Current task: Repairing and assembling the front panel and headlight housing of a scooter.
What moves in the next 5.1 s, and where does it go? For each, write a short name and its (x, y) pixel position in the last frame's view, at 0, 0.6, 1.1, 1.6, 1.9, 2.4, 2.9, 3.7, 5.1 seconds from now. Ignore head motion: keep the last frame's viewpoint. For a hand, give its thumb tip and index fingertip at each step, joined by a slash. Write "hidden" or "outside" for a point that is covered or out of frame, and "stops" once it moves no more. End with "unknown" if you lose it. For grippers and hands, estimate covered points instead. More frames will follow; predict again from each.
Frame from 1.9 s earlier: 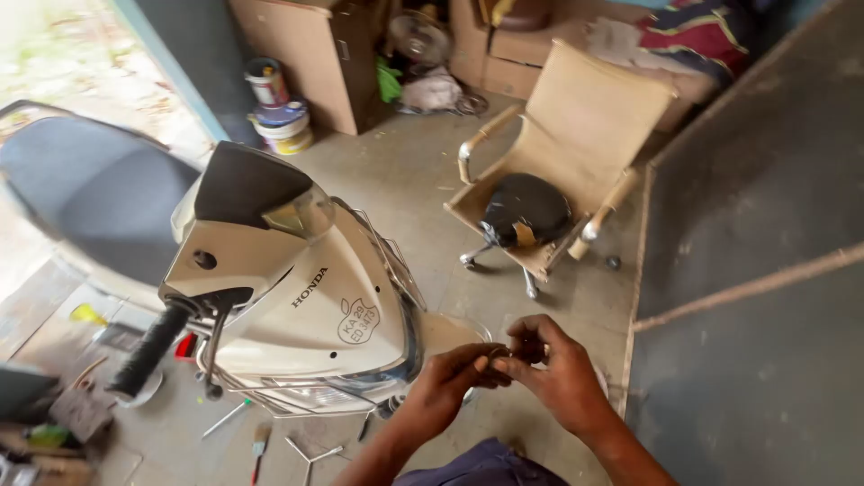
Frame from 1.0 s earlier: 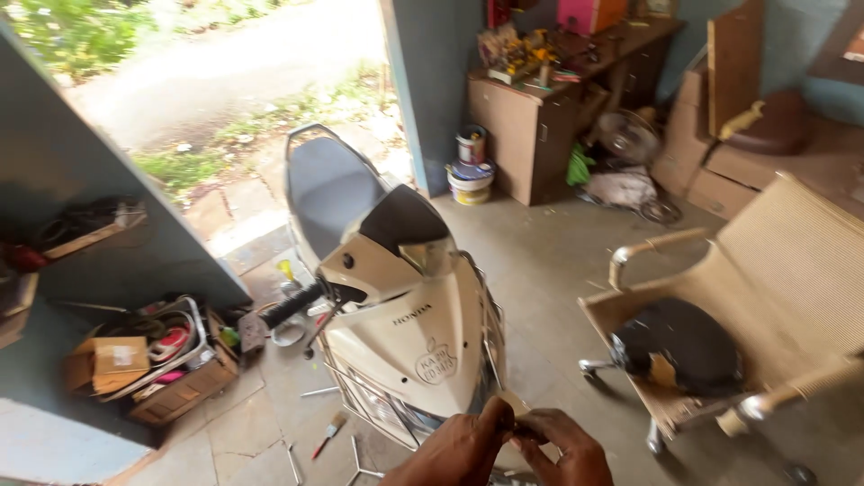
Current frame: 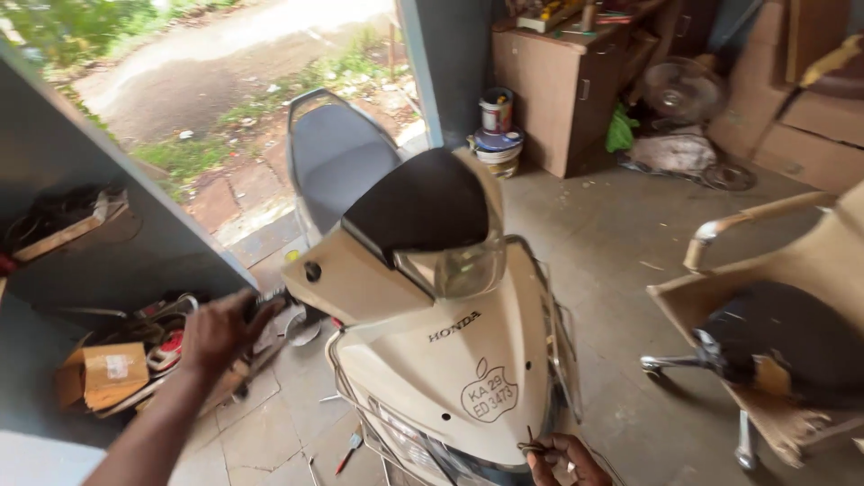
small bolt with metal clip: (532, 443) (492, 316) (477, 301) (486, 298) (480, 291) (467, 284) hidden hidden hidden
scooter handlebar with headlight housing: (405, 250) (406, 218) (402, 201) (392, 203) (387, 198) (392, 185) (394, 199) (392, 204) (391, 240)
left hand: (276, 304)/(250, 309) (288, 297)/(254, 298) (260, 274)/(247, 268) (272, 276)/(251, 273) (275, 269)/(258, 266) (275, 258)/(261, 255) (283, 267)/(263, 262) (280, 265)/(264, 267) (258, 258)/(234, 236)
right hand: (533, 454)/(539, 441) (500, 327)/(499, 308) (480, 307)/(477, 295) (492, 306)/(490, 294) (486, 299)/(483, 286) (470, 290)/(468, 278) (473, 292)/(473, 276) (468, 285)/(468, 273) (466, 281)/(465, 269)

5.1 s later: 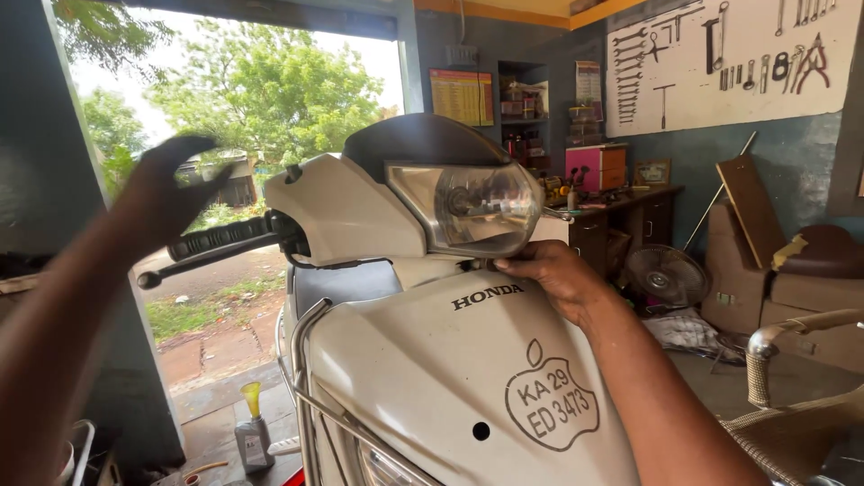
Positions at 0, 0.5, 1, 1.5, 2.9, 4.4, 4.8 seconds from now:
left hand: (231, 176)/(215, 142) (455, 257)/(457, 165) (454, 256)/(458, 163) (456, 250)/(459, 155) (453, 248)/(457, 153) (468, 266)/(472, 165) (466, 268)/(472, 166)
right hand: (503, 264)/(498, 264) (500, 265)/(494, 261) (500, 264)/(492, 253) (493, 264)/(489, 257) (486, 259)/(483, 252) (491, 275)/(491, 263) (490, 276)/(493, 260)

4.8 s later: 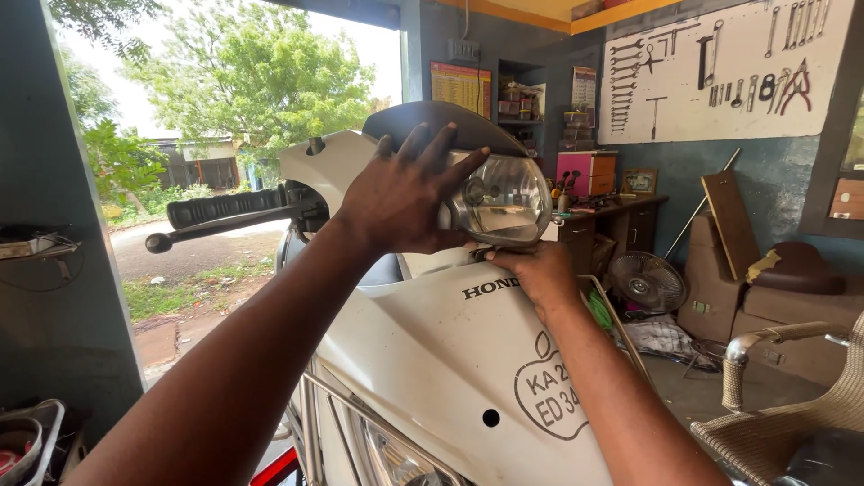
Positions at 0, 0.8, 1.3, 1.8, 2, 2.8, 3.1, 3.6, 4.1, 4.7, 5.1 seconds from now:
small bolt with metal clip: (482, 254) (482, 254) (478, 257) (475, 257) (473, 258) (468, 258) (463, 259) (467, 258) stops
scooter handlebar with headlight housing: (419, 182) (417, 183) (413, 182) (426, 181) (431, 179) (420, 179) (405, 178) (400, 179) (410, 179) (407, 181) (403, 182)
left hand: (472, 245)/(484, 149) (474, 244)/(484, 149) (469, 247)/(478, 151) (469, 247)/(482, 150) (468, 247)/(483, 152) (461, 251)/(474, 154) (449, 249)/(460, 153) (454, 249)/(459, 153) (454, 245)/(461, 153) (456, 250)/(461, 155) (460, 248)/(463, 156)

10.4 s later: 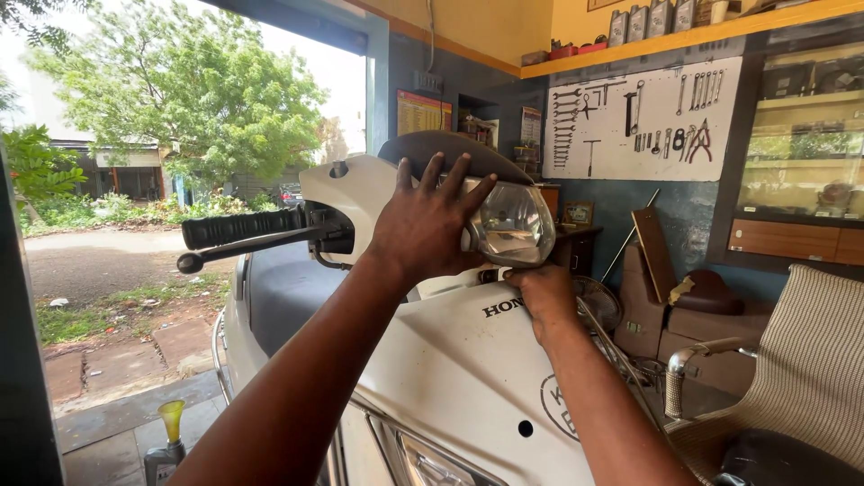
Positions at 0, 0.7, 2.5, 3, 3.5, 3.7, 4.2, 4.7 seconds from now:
scooter handlebar with headlight housing: (431, 205) (414, 210) stops
T-handle socket wrench: hidden hidden hidden (574, 408) (665, 442) (643, 387) (595, 337) (596, 323)
left hand: (493, 271)/(491, 177) outside unknown
right hand: (507, 278)/(509, 261) (416, 371)/(416, 363) (524, 290)/(523, 287) (609, 278)/(579, 275) unknown

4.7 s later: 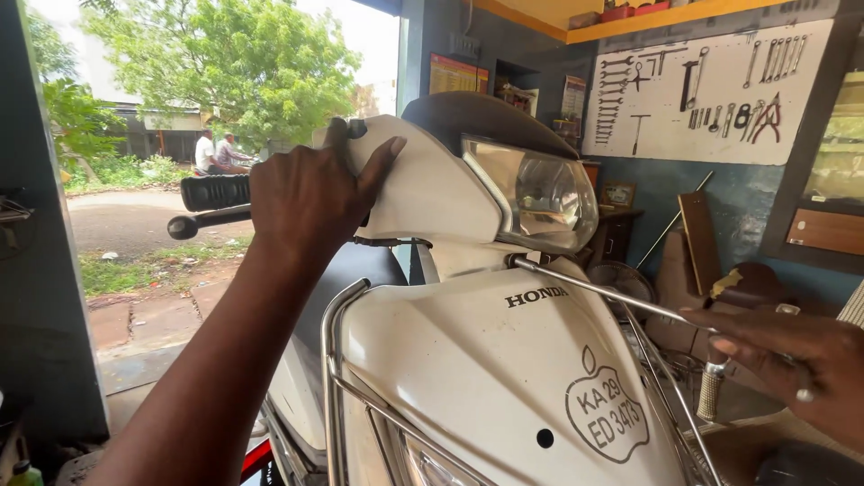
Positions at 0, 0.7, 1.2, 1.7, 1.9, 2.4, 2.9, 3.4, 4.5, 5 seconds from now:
scooter handlebar with headlight housing: (456, 178) (462, 178) (454, 175) (475, 175) stops
T-handle socket wrench: (641, 305) (647, 293) (639, 306) (663, 303) (661, 308) (658, 310) (657, 311) (656, 312) (652, 303) (648, 304)
left hand: (394, 148)/(341, 138) (396, 149)/(342, 140) (386, 150)/(342, 137) (650, 339)/(673, 286) (653, 321)/(661, 306) (653, 330)/(651, 323) (646, 325)/(640, 330) (635, 313)/(641, 301) (624, 303)/(615, 299) (623, 295)/(606, 289)
right hand: (721, 349)/(693, 318) (720, 364)/(684, 313) (716, 361)/(679, 310) (727, 307)/(709, 310) (733, 313)/(718, 316) (733, 333)/(718, 310) (735, 331)/(709, 338) (726, 305)/(699, 339) (740, 350)/(738, 337) (760, 339)/(749, 324)

